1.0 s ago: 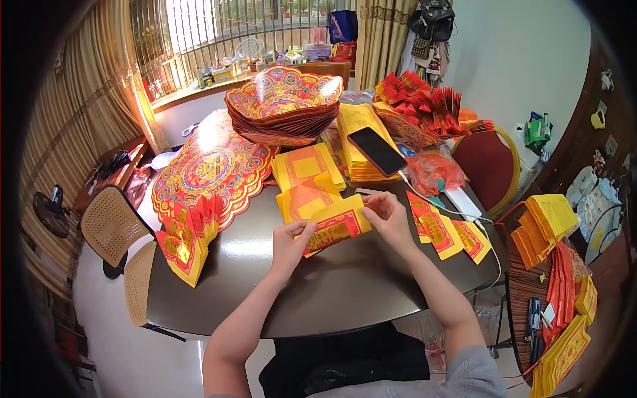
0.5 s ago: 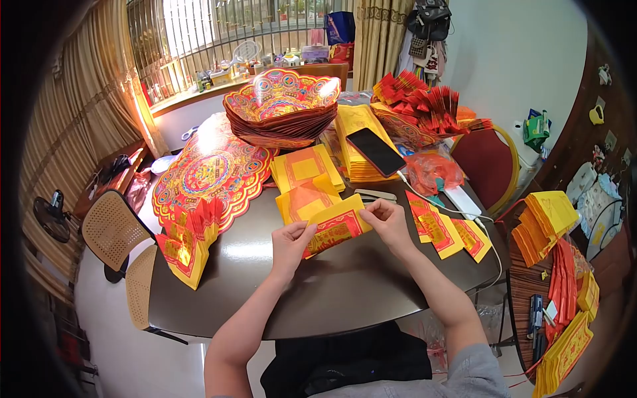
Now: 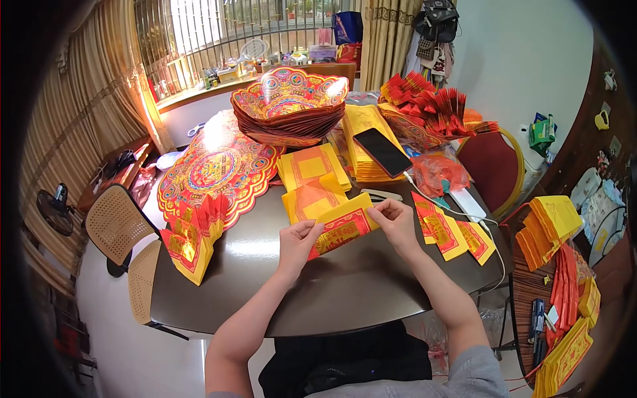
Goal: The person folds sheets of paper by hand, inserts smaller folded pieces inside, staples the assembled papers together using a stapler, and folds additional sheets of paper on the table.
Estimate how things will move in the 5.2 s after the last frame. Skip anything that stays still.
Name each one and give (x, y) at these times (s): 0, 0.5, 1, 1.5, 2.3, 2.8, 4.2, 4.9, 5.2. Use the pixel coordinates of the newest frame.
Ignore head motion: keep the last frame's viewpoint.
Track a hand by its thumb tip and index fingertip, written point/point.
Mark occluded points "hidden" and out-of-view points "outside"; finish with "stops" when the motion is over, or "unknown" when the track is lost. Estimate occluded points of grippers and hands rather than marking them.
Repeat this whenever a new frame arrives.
folded yellow paper with red and gold print: (341, 227) (341, 225) (346, 223) (336, 219) (445, 227) (441, 231) stops
yellow paper sheet with orange pattern: (316, 203) (316, 203) (316, 203) (316, 203) (316, 203) (341, 216) (325, 242) (328, 248) (328, 248)
left hand: (338, 230)/(341, 229) (336, 234)/(333, 232) (334, 237)/(331, 233) (325, 228)/(322, 226) (335, 221)/(338, 212) (333, 220)/(332, 209) (320, 229)/(309, 203) (334, 250)/(334, 230) (330, 245)/(335, 226)
right hand: (388, 217)/(392, 219) (388, 214)/(393, 203) (356, 245)/(353, 249) (397, 202)/(393, 199) (440, 246)/(441, 225) (361, 245)/(357, 232) (362, 222)/(358, 205) (360, 236)/(348, 227) (361, 237)/(348, 229)

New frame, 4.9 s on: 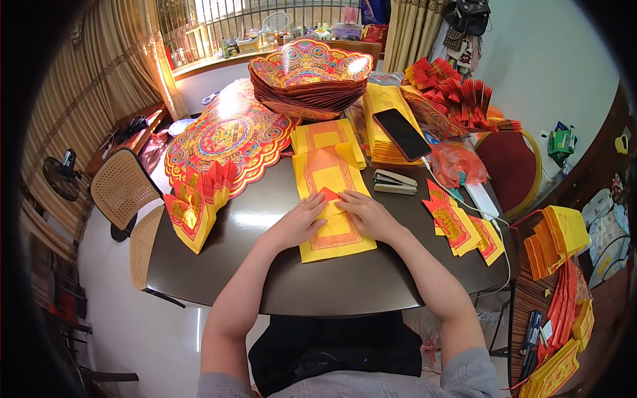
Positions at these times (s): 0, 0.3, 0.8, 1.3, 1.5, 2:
left hand: (340, 229)/(343, 208) (337, 223)/(344, 204) (333, 222)/(343, 209) (335, 220)/(341, 209) (335, 213)/(338, 199) (336, 218)/(344, 203)

